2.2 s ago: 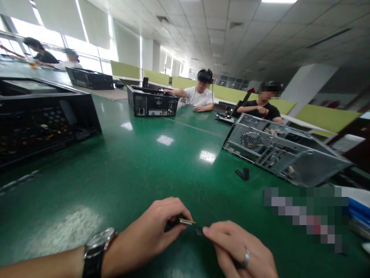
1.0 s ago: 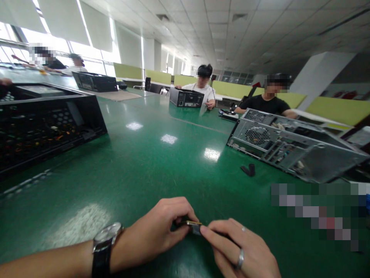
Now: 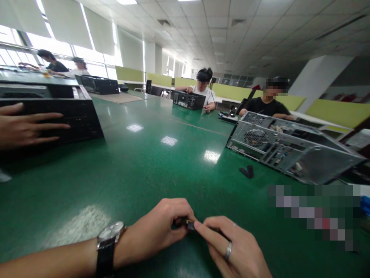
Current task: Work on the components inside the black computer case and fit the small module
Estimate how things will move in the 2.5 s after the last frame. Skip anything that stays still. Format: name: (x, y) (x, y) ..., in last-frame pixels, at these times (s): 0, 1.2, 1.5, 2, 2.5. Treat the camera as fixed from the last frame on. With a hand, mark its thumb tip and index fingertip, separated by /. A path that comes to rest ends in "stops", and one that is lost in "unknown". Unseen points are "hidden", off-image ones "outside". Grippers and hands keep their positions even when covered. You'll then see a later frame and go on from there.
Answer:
slim black cleaning brush: (193, 226) (194, 224) (194, 225) (193, 224) (185, 226)
left hand: (183, 228)/(194, 230) (182, 224)/(189, 227) (183, 225)/(190, 227) (185, 225)/(188, 230) (185, 232)/(184, 232)
right hand: (214, 236)/(194, 225) (218, 233)/(197, 224) (218, 236)/(197, 224) (214, 235)/(196, 224) (207, 235)/(186, 224)

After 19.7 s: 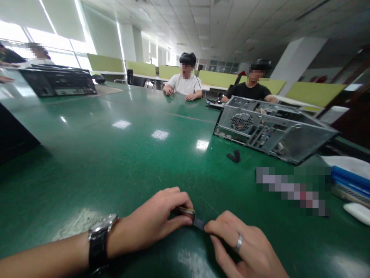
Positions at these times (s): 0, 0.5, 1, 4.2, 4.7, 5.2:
small circuit module with gold edge: (186, 211) (185, 213) (184, 215) (192, 223) (194, 221) (187, 204)
slim black cleaning brush: (202, 225) (199, 227) (198, 225) hidden (200, 231) (224, 217)
left hand: (191, 220)/(189, 220) (195, 223)/(190, 221) (193, 222)/(190, 222) (192, 225)/(192, 232) (193, 227)/(193, 232) (193, 210)/(196, 212)
right hand: (219, 236)/(204, 231) (213, 237)/(202, 235) (212, 240)/(199, 235) unknown

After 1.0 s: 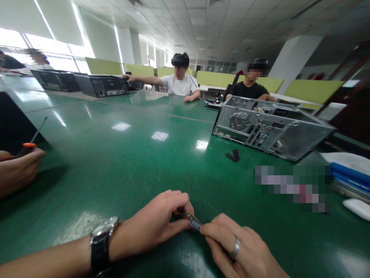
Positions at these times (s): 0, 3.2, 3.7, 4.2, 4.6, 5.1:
small circuit module with gold edge: (184, 215) (192, 223) (194, 222) (186, 205) (187, 204) (195, 220)
slim black cleaning brush: (198, 225) hidden (200, 231) (223, 216) (223, 205) (235, 200)
left hand: (193, 222)/(190, 222) (192, 225)/(192, 232) (193, 227)/(192, 232) (192, 211)/(195, 212) (186, 215)/(187, 216) (191, 232)/(202, 213)

